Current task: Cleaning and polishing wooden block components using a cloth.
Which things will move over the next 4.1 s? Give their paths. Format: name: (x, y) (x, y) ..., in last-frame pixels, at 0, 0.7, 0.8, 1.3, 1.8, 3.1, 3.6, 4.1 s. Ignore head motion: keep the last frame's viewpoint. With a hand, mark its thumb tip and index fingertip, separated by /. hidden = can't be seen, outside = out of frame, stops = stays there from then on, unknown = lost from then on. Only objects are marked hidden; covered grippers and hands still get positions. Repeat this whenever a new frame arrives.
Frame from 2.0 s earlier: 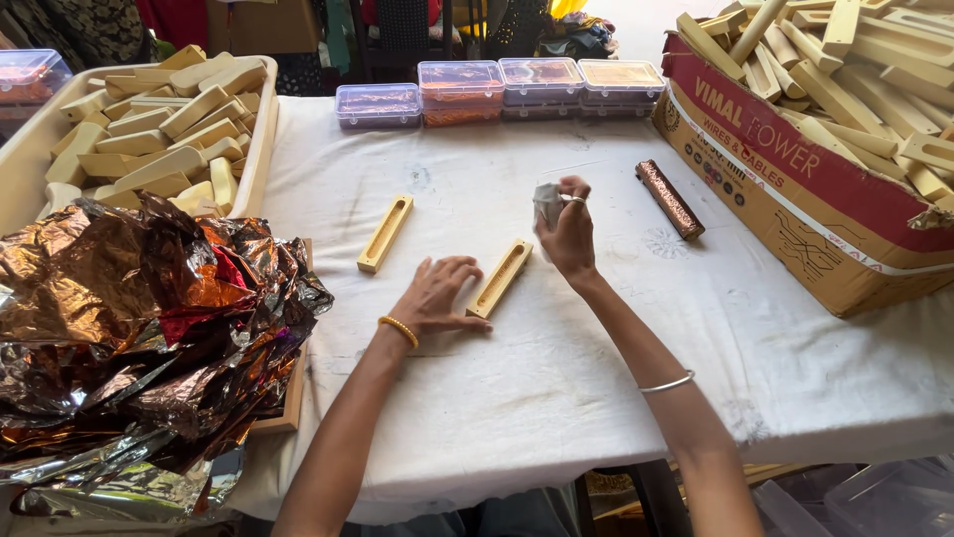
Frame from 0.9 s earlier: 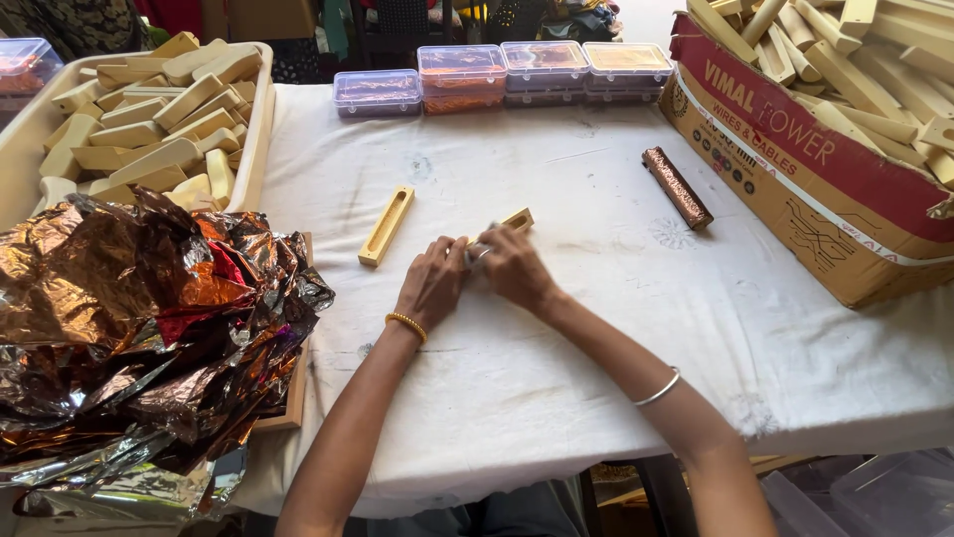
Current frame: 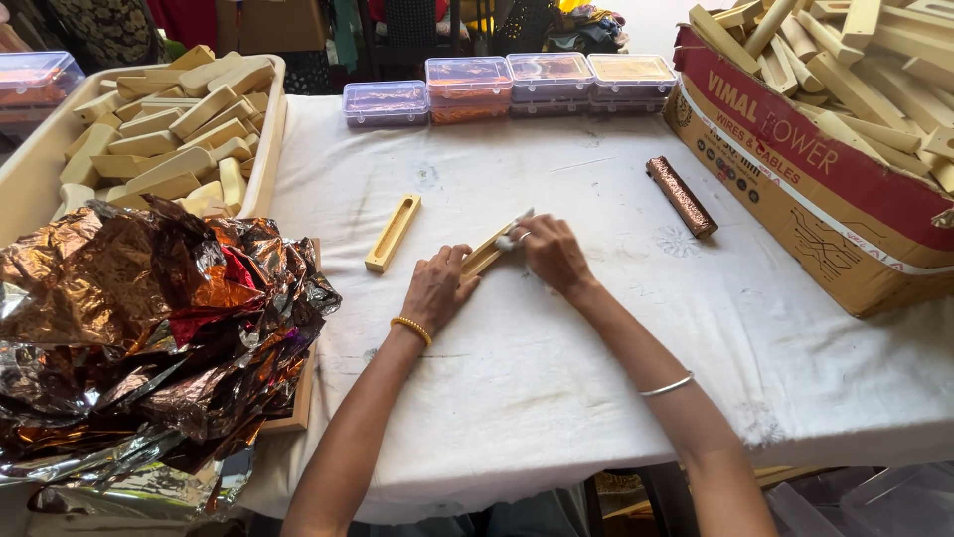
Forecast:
slotted pale wooden block: (490, 251) (491, 252) (496, 246) (493, 247) (493, 256) (510, 248) (496, 258) (496, 256)
small grey cloth: (514, 233) (511, 233) (485, 256) (496, 243) (511, 238) (477, 264) (505, 249) (509, 240)
right hand: (520, 238)/(512, 238) (505, 248)/(503, 242) (487, 265)/(482, 258) (494, 262)/(490, 253) (514, 242)/(507, 239) (479, 270)/(479, 261) (503, 247)/(509, 248) (512, 243)/(516, 234)

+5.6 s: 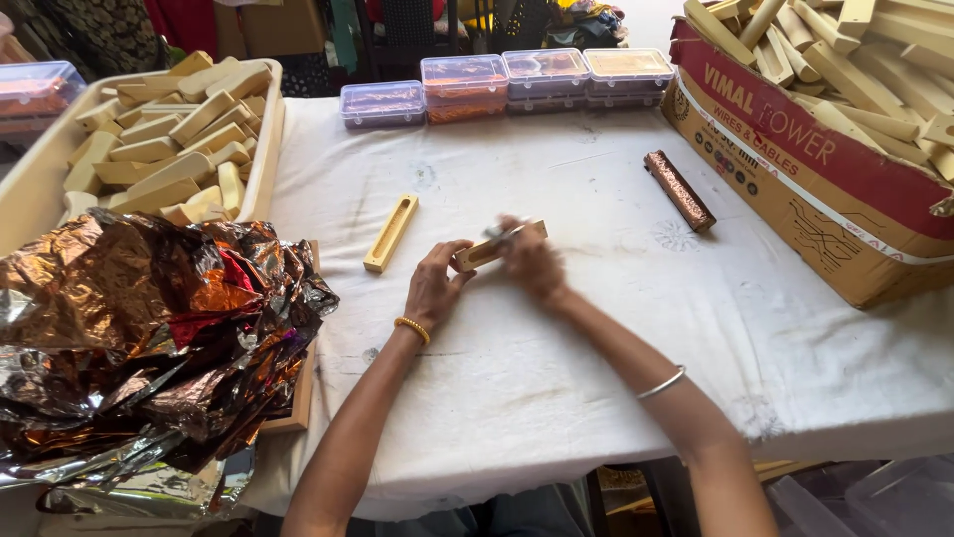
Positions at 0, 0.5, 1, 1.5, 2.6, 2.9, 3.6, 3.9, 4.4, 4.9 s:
small grey cloth: (502, 239) (529, 234) (479, 252) (473, 254) (532, 243) (493, 259) (483, 253) (548, 239) (511, 253) (471, 254)
left hand: (472, 273)/(470, 242) (476, 269)/(460, 244) (470, 259)/(447, 224) (482, 269)/(461, 231) (493, 273)/(479, 236) (484, 265)/(471, 233) (480, 267)/(471, 237) (485, 270)/(485, 244) (480, 266)/(474, 242) (474, 262)/(466, 240)
right hand: (502, 237)/(502, 223) (525, 232)/(521, 220) (483, 252)/(476, 232) (482, 255)/(478, 239) (528, 234)/(523, 226) (491, 253)/(482, 242) (488, 255)/(481, 242) (544, 234)/(537, 225) (510, 248)/(501, 238) (483, 261)/(475, 251)

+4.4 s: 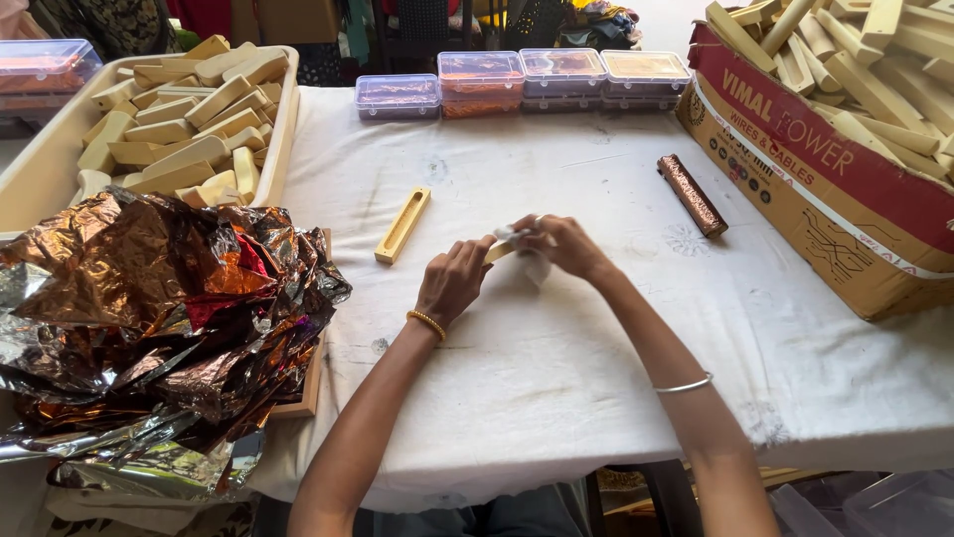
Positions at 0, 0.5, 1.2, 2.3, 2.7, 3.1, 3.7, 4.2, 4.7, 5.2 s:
small grey cloth: (522, 248) (482, 247) (486, 250) (535, 230) (497, 251) (527, 227) (535, 229) (551, 234) (501, 241) (499, 251)
left hand: (491, 259)/(486, 235) (485, 255)/(478, 232) (478, 268)/(463, 255) (493, 265)/(477, 245) (493, 265)/(481, 245) (493, 264)/(482, 230) (490, 260)/(483, 222) (482, 252)/(475, 219) (486, 254)/(476, 239) (490, 257)/(488, 233)
right hand: (522, 242)/(512, 231) (494, 254)/(486, 243) (490, 254)/(484, 248) (529, 235)/(527, 222) (501, 246)/(495, 238) (526, 225)/(527, 218) (529, 225)/(536, 223) (542, 233)/(545, 226) (503, 243)/(500, 231) (498, 260)/(493, 245)

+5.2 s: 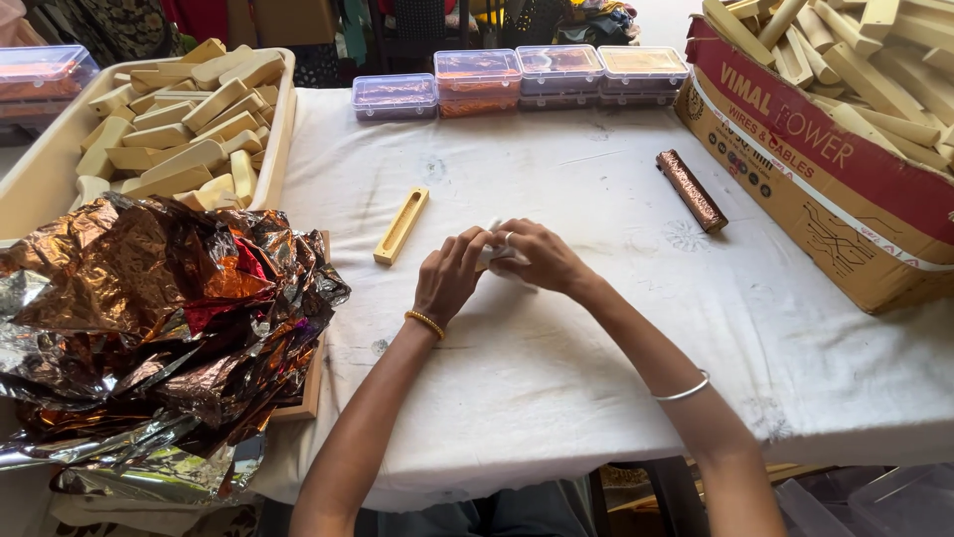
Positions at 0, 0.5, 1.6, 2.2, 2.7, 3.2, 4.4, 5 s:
slotted pale wooden block: (498, 246) (503, 249) (496, 242) (506, 236) (503, 238) (472, 230) (494, 238) (496, 236)
small grey cloth: (496, 251) (523, 244) (522, 233) (549, 226) (498, 244) (493, 250) (525, 243) (525, 248)
left hand: (488, 257)/(485, 233) (484, 256)/(489, 250) (495, 261)/(484, 232) (486, 259)/(478, 228) (485, 258)/(472, 216) (479, 239)/(481, 241) (488, 242)/(488, 224) (485, 245)/(478, 241)
right hand: (496, 260)/(491, 245) (523, 254)/(515, 239) (516, 252)/(515, 233) (548, 220)/(549, 203) (502, 240)/(493, 228) (494, 241)/(489, 222) (528, 239)/(524, 219) (527, 239)/(519, 218)

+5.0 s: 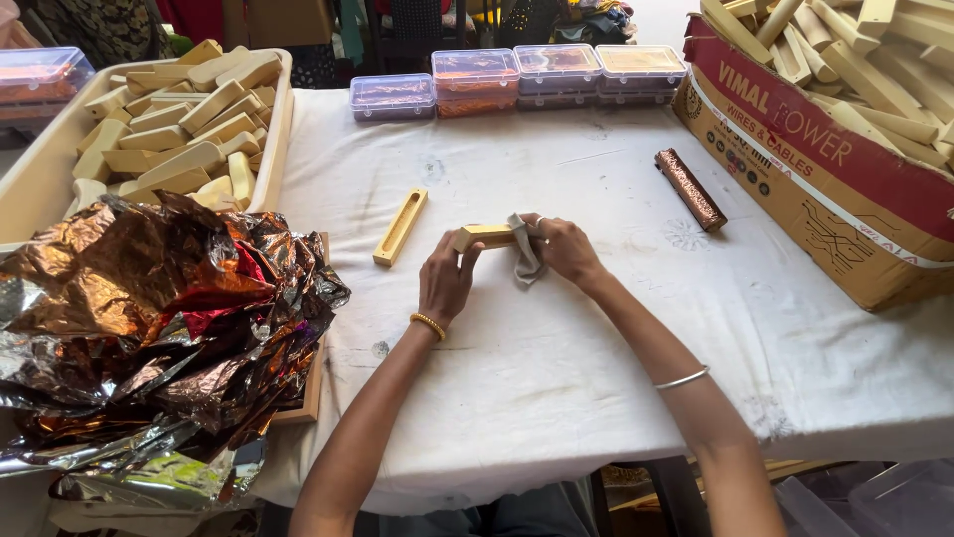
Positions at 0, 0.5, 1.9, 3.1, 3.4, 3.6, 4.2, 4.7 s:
slotted pale wooden block: (493, 236) (494, 240) (496, 243) (508, 244) (504, 258) (514, 250) (514, 251) (506, 255)
small grey cloth: (523, 248) (485, 243) (516, 247) (498, 291) (520, 245) (514, 253) (494, 278) (534, 242)
left hand: (482, 245)/(475, 241) (492, 253)/(457, 210) (493, 261)/(469, 218) (491, 258)/(497, 234) (490, 259)/(496, 233) (492, 264)/(495, 234) (494, 269)/(491, 230) (482, 261)/(487, 226)
right hand: (525, 239)/(517, 217) (494, 239)/(484, 226) (518, 235)/(517, 232) (486, 262)/(486, 261) (517, 236)/(517, 224) (476, 281)/(481, 259) (485, 290)/(483, 255) (524, 243)/(530, 237)

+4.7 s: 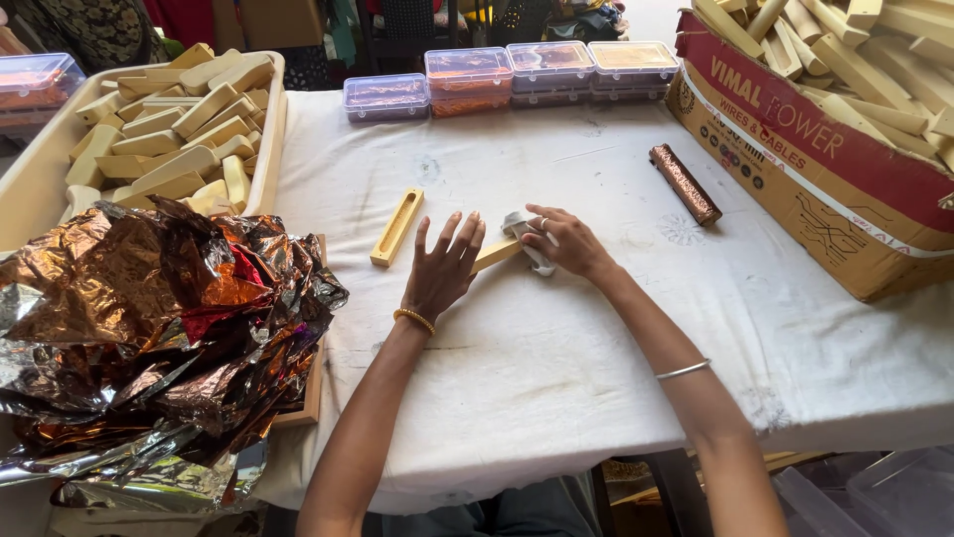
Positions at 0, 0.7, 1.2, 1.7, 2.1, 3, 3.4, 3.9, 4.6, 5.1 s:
slotted pale wooden block: (501, 252) (503, 247) (489, 236) (484, 238) (484, 239) (489, 244) (484, 247) (485, 248) (482, 243) (478, 222)
small grey cloth: (529, 239) (528, 234) (514, 217) (512, 221) (504, 227) (515, 230) (506, 228) (511, 231) (509, 225) (481, 236)
left hand: (477, 259)/(481, 224) (468, 261)/(484, 227) (454, 252)/(465, 234) (457, 249)/(462, 232) (473, 255)/(465, 233) (477, 258)/(465, 249) (471, 257)/(461, 247) (470, 257)/(459, 254) (453, 249)/(451, 239) (470, 259)/(460, 249)
right hand: (519, 240)/(525, 235) (523, 233)/(527, 235) (517, 217)/(525, 202) (512, 220)/(517, 198) (508, 221)/(514, 202) (534, 210)/(520, 222) (521, 218)/(513, 211) (527, 211)/(512, 220) (525, 212)/(511, 222) (488, 239)/(480, 237)

